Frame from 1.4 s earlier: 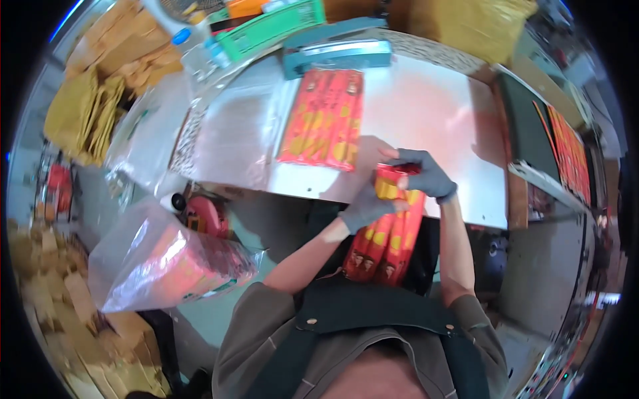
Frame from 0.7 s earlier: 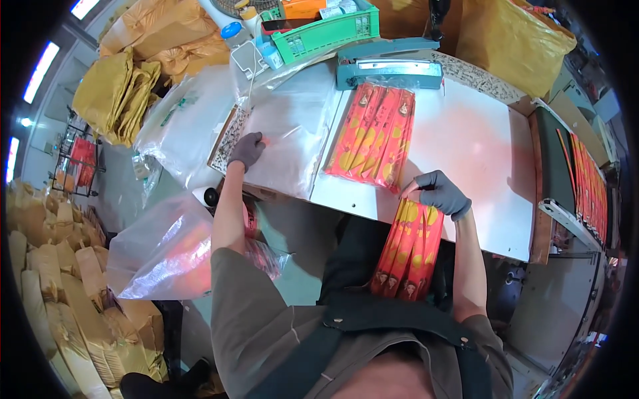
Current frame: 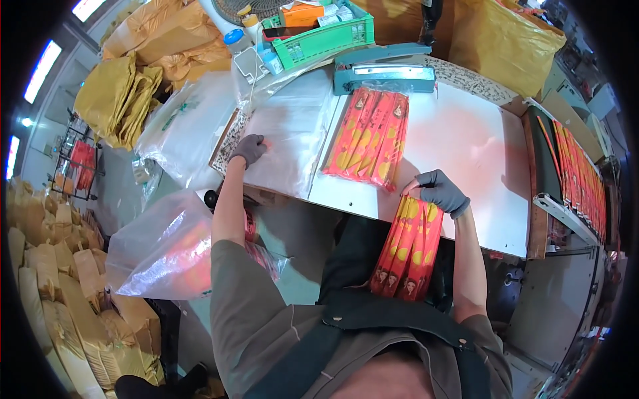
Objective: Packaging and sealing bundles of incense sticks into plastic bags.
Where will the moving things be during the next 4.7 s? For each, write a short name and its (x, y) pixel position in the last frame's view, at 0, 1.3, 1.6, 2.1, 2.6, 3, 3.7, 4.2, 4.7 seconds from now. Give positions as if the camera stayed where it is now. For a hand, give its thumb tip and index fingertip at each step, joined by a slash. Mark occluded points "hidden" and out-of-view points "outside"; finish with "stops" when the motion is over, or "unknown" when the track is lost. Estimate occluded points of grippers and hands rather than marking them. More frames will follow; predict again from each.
bundle of red incense packets: (409, 246) (421, 249) (413, 234) (503, 188) (490, 161) (405, 139) (402, 117) (376, 132) (172, 182)
clear plastic bag: hidden (423, 161) (413, 219) (509, 177) (487, 146) (405, 129) (400, 111) (375, 128) (164, 171)
bagged pack of red incense packets: (367, 137) (367, 137) (367, 137) (367, 137) (367, 137) (367, 137) (367, 137) (354, 171) (169, 215)
left hand: (265, 148)/(260, 144) (417, 220)/(406, 211) (388, 281)/(375, 279) (473, 106)/(467, 95) (443, 148)/(442, 109) (396, 116)/(393, 115) (387, 93)/(389, 93) (365, 118)/(348, 112) (149, 200)/(149, 198)
right hand: (410, 194)/(405, 195) (430, 200)/(428, 177) (413, 281)/(416, 259) (556, 168)/(558, 159) (467, 80)/(473, 79) (413, 38)/(431, 29) (429, 52)/(423, 54) (398, 132)/(398, 117) (214, 133)/(205, 126)

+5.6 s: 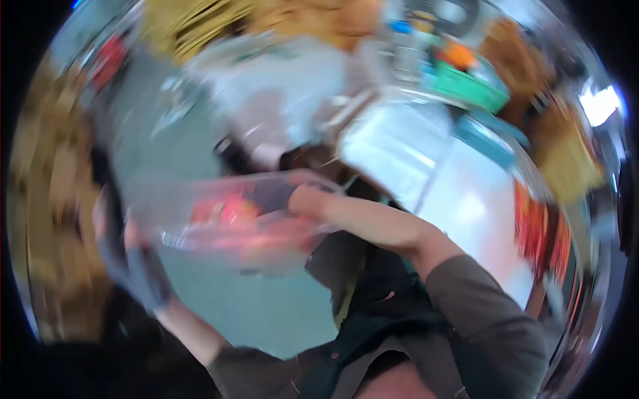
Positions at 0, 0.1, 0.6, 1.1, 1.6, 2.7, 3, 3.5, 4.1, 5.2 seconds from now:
bundle of red incense packets: (230, 217) (251, 228) hidden hidden hidden hidden hidden hidden hidden hidden
clear plastic bag: (230, 217) (251, 228) hidden hidden hidden hidden hidden hidden hidden hidden
bagged pack of red incense packets: (230, 225) (252, 241) hidden hidden hidden hidden hidden hidden hidden hidden
large clear plastic sack of incense packs: (225, 224) (227, 226) (229, 230) (231, 233) stops
bundle of red incense packets: (541, 229) (541, 229) (530, 224) (511, 220) (482, 262) (476, 280) (474, 281) (471, 284) (477, 289) (448, 274)
clear plastic bag: hidden hidden hidden hidden hidden (381, 144) (381, 148) (465, 194) (474, 201) (459, 258)
left hand: (127, 235)/(105, 212) (190, 240)/(167, 210) (473, 220)/(480, 206) (508, 196)/(504, 181) (484, 266)/(482, 246) (366, 153)/(362, 145) (362, 143)/(354, 140) (464, 226)/(461, 224) (478, 206)/(475, 205) (432, 302)/(421, 296)
right hand: (250, 225)/(241, 207) (295, 212)/(284, 193) (551, 236)/(559, 237) (533, 221)/(534, 227) (492, 275)/(496, 257) (484, 244)/(480, 243) (482, 241)/(478, 242) (477, 236)/(471, 232) (491, 246)/(487, 240) (454, 341)/(442, 349)

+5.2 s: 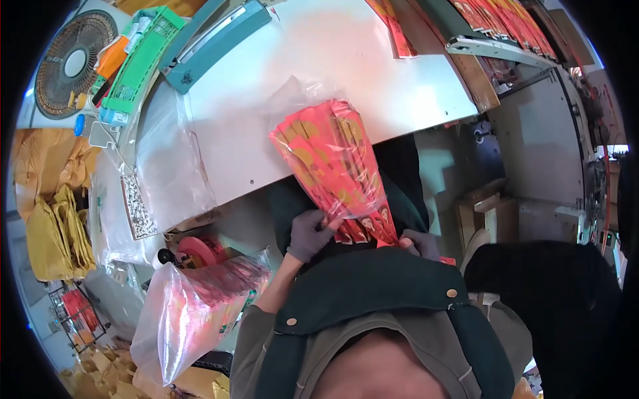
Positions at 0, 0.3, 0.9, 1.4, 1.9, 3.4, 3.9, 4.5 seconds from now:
teal heat sealer: (215, 42) (215, 42) (215, 42) (215, 42) hidden (211, 25) (245, 10) (245, 10)
bundle of red incense packets: (337, 170) (344, 171) (343, 176) (345, 178) (228, 42) (256, 30) (310, 12) (310, 12)
clear plastic bag: (324, 150) (335, 148) (330, 138) (328, 153) (208, 27) (252, 34) (306, 12) (306, 12)
bundle of red incense packets: (494, 20) (494, 20) (494, 20) (494, 20) (494, 20) (494, 20) (435, 1) (415, 13)
single red incense packet: (444, 260) (413, 244) (365, 197) hidden hidden hidden hidden hidden
left hand: (339, 220)/(321, 227) (332, 216)/(320, 220) (353, 194)/(350, 194) (314, 212)/(314, 210) (225, 36)/(207, 21) (217, 81)/(228, 74) (339, 64)/(335, 39) (336, 17)/(319, 9)
right hand: (400, 242)/(404, 248) (412, 245)/(418, 236) (377, 192)/(385, 179) (388, 155)/(388, 146) (312, 4)/outside outside outside (362, 2)/outside

